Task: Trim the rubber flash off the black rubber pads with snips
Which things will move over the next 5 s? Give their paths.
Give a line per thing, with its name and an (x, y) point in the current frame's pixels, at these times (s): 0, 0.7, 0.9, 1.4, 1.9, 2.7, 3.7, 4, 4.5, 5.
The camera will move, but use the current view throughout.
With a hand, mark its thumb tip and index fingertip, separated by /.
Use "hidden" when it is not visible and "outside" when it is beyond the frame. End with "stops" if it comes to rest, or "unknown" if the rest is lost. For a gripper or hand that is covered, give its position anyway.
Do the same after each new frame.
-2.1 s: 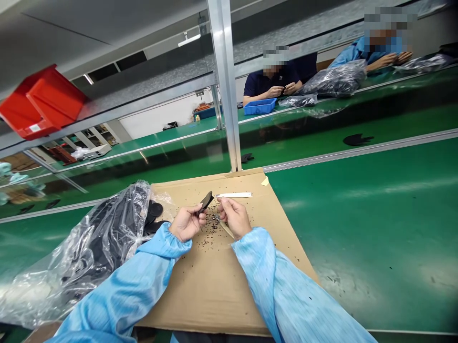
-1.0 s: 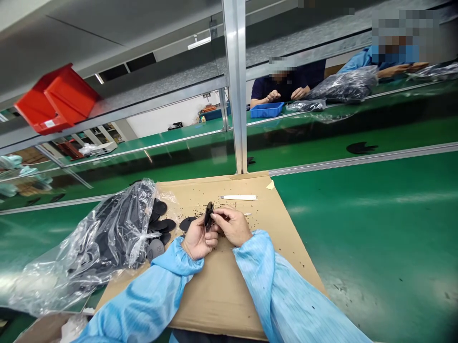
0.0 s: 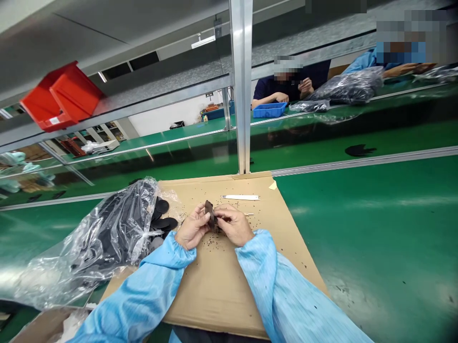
black rubber pad: (210, 213) (201, 201) (185, 169) (185, 175) stops
black rubber pad: hidden hidden hidden (232, 166) (232, 159) (190, 224) (192, 218) stops
cream-handled snips: (248, 214) (248, 214) (248, 214) (248, 214) (248, 214) (220, 224) (195, 218) (196, 219) (198, 220) (202, 216)
left hand: (211, 214)/(209, 204) (204, 198)/(201, 193) (192, 172)/(188, 168) (234, 165)/(232, 163) (236, 161)/(233, 157) (195, 222)/(194, 215) (192, 212)/(193, 212) (192, 211)/(192, 212) (190, 211)/(191, 211) (195, 215)/(192, 211)
right hand: (218, 218)/(211, 216) (220, 215)/(215, 207) (220, 217)/(215, 210) (209, 234)/(210, 234) unknown

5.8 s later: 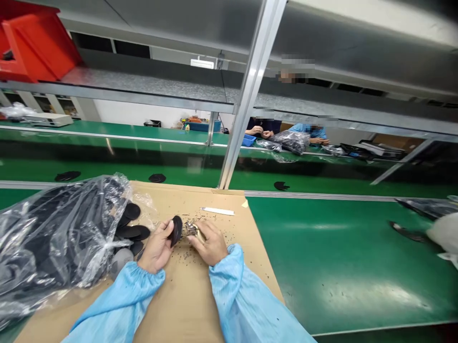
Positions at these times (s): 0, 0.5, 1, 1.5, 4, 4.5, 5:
black rubber pad: (175, 230) (168, 231) (168, 233) (170, 233) hidden (187, 224) (186, 228)
cream-handled snips: (193, 230) (185, 238) (184, 239) (183, 238) (213, 224) stops
flat black oval disc: hidden hidden hidden hidden hidden (197, 221) (185, 225)
right hand: (191, 235)/(192, 224) (183, 243)/(184, 230) (183, 244)/(184, 230) (184, 241)/(185, 230) (137, 232)/(130, 228) (207, 220)/(202, 218) (204, 227)/(195, 230)

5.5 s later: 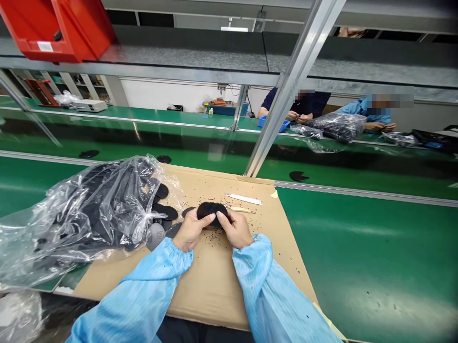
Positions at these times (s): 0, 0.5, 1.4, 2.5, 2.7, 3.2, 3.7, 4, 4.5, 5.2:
black rubber pad: (212, 215) (212, 218) (207, 214) (210, 168) stops
black rubber pad: (298, 176) (298, 176) (298, 176) (298, 176) (298, 176) (298, 176) (284, 175) (287, 174) (251, 188) (207, 209)
left hand: (215, 215)/(214, 208) (217, 220)/(217, 212) (211, 212)/(214, 212) (228, 193)/(223, 180) (227, 213)/(222, 205) (226, 222)/(226, 219) (228, 222)/(231, 219) (228, 221)/(230, 220) (224, 212)/(219, 206) (214, 205)/(208, 202)
right hand: (218, 212)/(216, 219) (218, 216)/(226, 230) (217, 219)/(209, 215) (233, 210)/(226, 205) (236, 209)/(229, 203) (277, 191)/(273, 187) (278, 180)/(283, 176) (286, 181)/(285, 180) (253, 202)/(251, 200) (233, 216)/(231, 202)

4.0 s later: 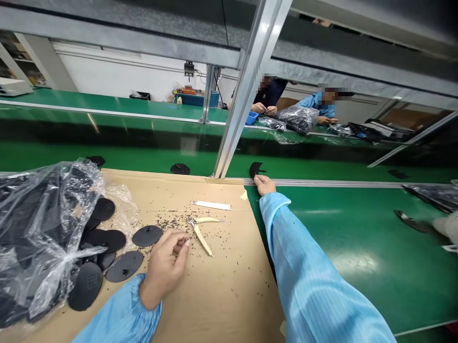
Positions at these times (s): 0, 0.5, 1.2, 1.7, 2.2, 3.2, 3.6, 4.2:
black rubber pad: (255, 170) (212, 198) (152, 238) (152, 237) (151, 238) (151, 227) (162, 226) (154, 245)
cream-handled snips: (200, 229) (200, 229) (194, 226) (186, 232) (184, 235) (191, 229) (189, 231) (172, 248)
left hand: (187, 242)/(190, 239) (179, 236)/(175, 223) (167, 225)/(162, 219) (166, 227)/(163, 215) (166, 230)/(162, 216) (162, 225)/(160, 219) (162, 223)/(158, 217) (163, 223)/(164, 220)
right hand: (255, 177)/(253, 176) (217, 213)/(216, 208) (195, 231)/(193, 213) (185, 238)/(184, 219) (185, 242)/(181, 226) (189, 235)/(188, 220) (187, 236)/(186, 222) (173, 254)/(170, 237)

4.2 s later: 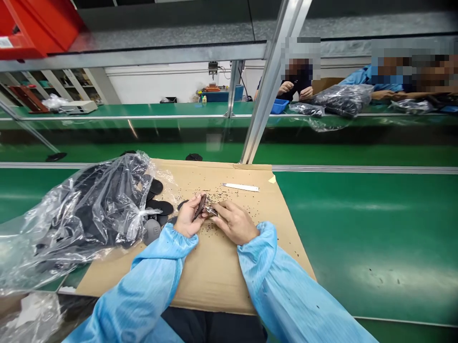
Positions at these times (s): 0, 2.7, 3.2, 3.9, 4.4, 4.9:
black rubber pad: (200, 207) hidden (198, 196) (209, 205) (209, 208) (209, 209)
cream-handled snips: (213, 212) hidden hidden (243, 204) stops
flat black oval disc: hidden hidden (224, 191) (214, 202) stops

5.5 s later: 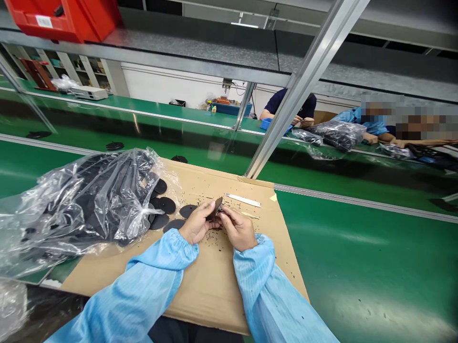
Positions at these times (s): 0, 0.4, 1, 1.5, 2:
black rubber pad: (215, 209) (217, 211) (216, 208) (235, 170) (225, 166)
left hand: (217, 203)/(219, 203) (217, 204)/(221, 208) (219, 204)/(218, 198) (214, 202)/(207, 194) (218, 206)/(226, 204)
right hand: (222, 215)/(218, 207) (224, 214)/(217, 209) (224, 213)/(219, 208) (236, 171)/(236, 168) (214, 207)/(212, 214)

